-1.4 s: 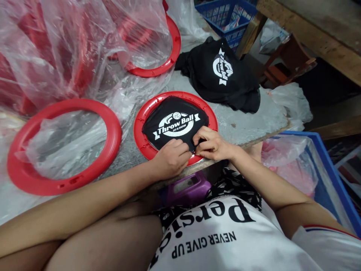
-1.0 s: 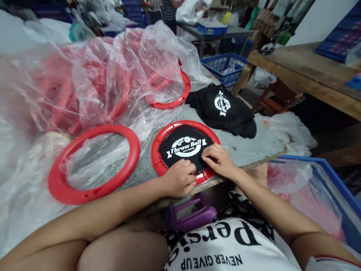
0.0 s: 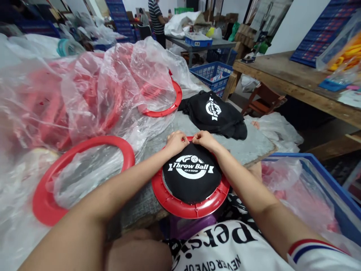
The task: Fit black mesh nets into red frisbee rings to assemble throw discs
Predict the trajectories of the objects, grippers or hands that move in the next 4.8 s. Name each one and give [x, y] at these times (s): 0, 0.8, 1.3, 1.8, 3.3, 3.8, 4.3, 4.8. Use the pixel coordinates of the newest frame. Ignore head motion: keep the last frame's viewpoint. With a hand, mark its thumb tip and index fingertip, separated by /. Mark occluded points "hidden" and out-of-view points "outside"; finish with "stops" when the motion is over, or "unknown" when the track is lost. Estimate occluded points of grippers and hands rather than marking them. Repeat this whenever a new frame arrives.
left hand: [187, 142]/[187, 144] [185, 140]/[186, 142] [185, 140]/[185, 142] [185, 140]/[185, 142] [185, 139]/[185, 141] [184, 139]/[185, 142] [182, 147]/[183, 143] [181, 142]/[181, 143]
right hand: [194, 143]/[194, 143] [194, 139]/[194, 142] [194, 139]/[194, 142] [194, 139]/[194, 142] [195, 138]/[194, 141] [195, 138]/[194, 140] [194, 140]/[192, 140] [186, 141]/[187, 142]

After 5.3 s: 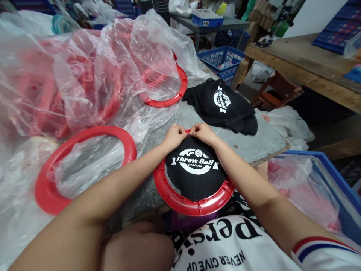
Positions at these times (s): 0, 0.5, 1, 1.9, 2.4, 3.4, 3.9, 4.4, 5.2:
red plastic frisbee ring: [194, 172] [194, 172] [194, 173] [195, 174] [195, 174] [197, 176] [195, 183] stops
black mesh net with Throw Ball logo: [195, 165] [195, 165] [195, 166] [195, 166] [195, 166] [197, 168] [197, 175] stops
left hand: [184, 134]/[184, 136] [184, 134]/[184, 136] [176, 140]/[180, 139] [176, 138]/[177, 140] [175, 138]/[176, 139] [171, 142]/[176, 139] [181, 145]/[182, 146] [180, 143]/[180, 145] [178, 143]/[179, 144]
right hand: [191, 134]/[192, 136] [193, 133]/[191, 135] [191, 131]/[186, 129] [183, 136]/[184, 137] [183, 135]/[184, 137] [187, 137]/[187, 138] [189, 143]/[187, 141] [187, 142]/[188, 143] [188, 139]/[188, 142]

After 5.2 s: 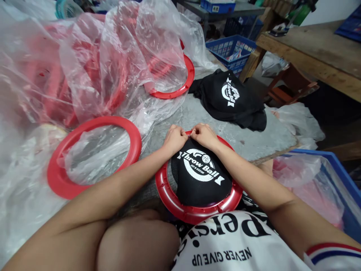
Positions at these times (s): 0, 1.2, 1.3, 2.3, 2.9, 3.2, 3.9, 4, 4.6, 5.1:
red plastic frisbee ring: [199, 177] [199, 177] [199, 177] [200, 177] [200, 168] stops
left hand: [183, 136]/[184, 137] [177, 140]/[179, 142] [177, 140]/[179, 142] [176, 134]/[179, 134] [188, 144]/[189, 140] [188, 141]/[189, 140] [190, 133]/[189, 134] [190, 134]/[188, 136] [187, 133]/[187, 134] [186, 131]/[186, 134]
right hand: [193, 133]/[193, 136] [184, 138]/[186, 139] [185, 138]/[186, 138] [189, 139]/[185, 136] [212, 135]/[211, 129] [211, 135]/[211, 131] [208, 132]/[208, 125] [202, 127]/[201, 120] [193, 130]/[194, 131] [194, 129]/[195, 131]

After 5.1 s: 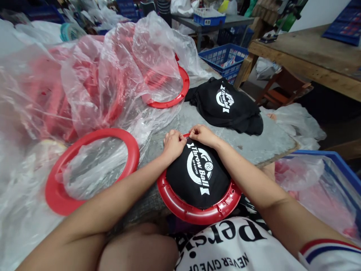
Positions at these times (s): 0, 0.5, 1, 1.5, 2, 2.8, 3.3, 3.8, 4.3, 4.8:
left hand: [183, 139]/[183, 142] [183, 139]/[183, 141] [182, 139]/[183, 141] [185, 140]/[184, 143] [182, 138]/[182, 141] [181, 140]/[181, 142] [181, 140]/[181, 142] [181, 140]/[181, 141] [185, 140]/[183, 144] [179, 148]/[179, 149]
right hand: [191, 136]/[192, 139] [192, 136]/[193, 138] [192, 136]/[193, 139] [195, 133]/[190, 131] [192, 136]/[194, 138] [192, 137]/[193, 139] [192, 137]/[193, 140] [197, 128]/[195, 125] [194, 130]/[191, 128] [184, 140]/[180, 139]

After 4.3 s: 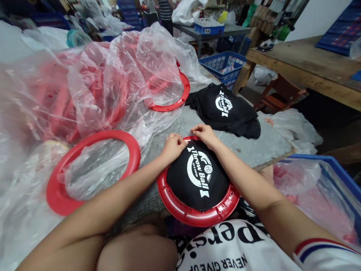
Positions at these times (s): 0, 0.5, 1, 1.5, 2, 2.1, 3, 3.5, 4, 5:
red plastic frisbee ring: [199, 181] [199, 182] [199, 183] [199, 183] [200, 182] [200, 182] [201, 180] [192, 183] stops
black mesh net with Throw Ball logo: [199, 173] [199, 175] [199, 176] [199, 176] [199, 176] [199, 176] [200, 173] [192, 176] stops
left hand: [185, 143]/[183, 146] [179, 150]/[180, 151] [177, 148]/[178, 149] [176, 147]/[178, 149] [176, 147]/[177, 149] [176, 147]/[177, 149] [177, 148]/[181, 144] [187, 151]/[185, 149] [188, 149]/[188, 150] [188, 145]/[186, 144]
right hand: [194, 133]/[191, 131] [184, 142]/[180, 141] [183, 146]/[182, 147] [182, 145]/[182, 148] [183, 145]/[183, 148] [182, 146]/[183, 148] [192, 144]/[189, 140] [204, 148]/[201, 141] [204, 148]/[200, 141] [192, 140]/[192, 144]

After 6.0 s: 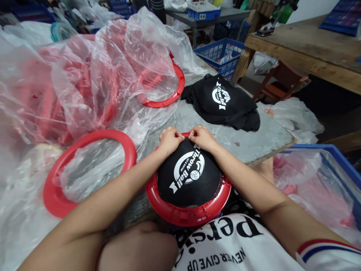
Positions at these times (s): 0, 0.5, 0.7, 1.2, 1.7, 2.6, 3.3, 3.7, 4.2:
right hand: [191, 136]/[192, 139] [192, 135]/[192, 139] [192, 135]/[191, 138] [190, 137]/[191, 139] [188, 139]/[189, 139] [190, 138]/[189, 137] [187, 138]/[182, 138] [182, 139]/[183, 142] [182, 138]/[183, 141]

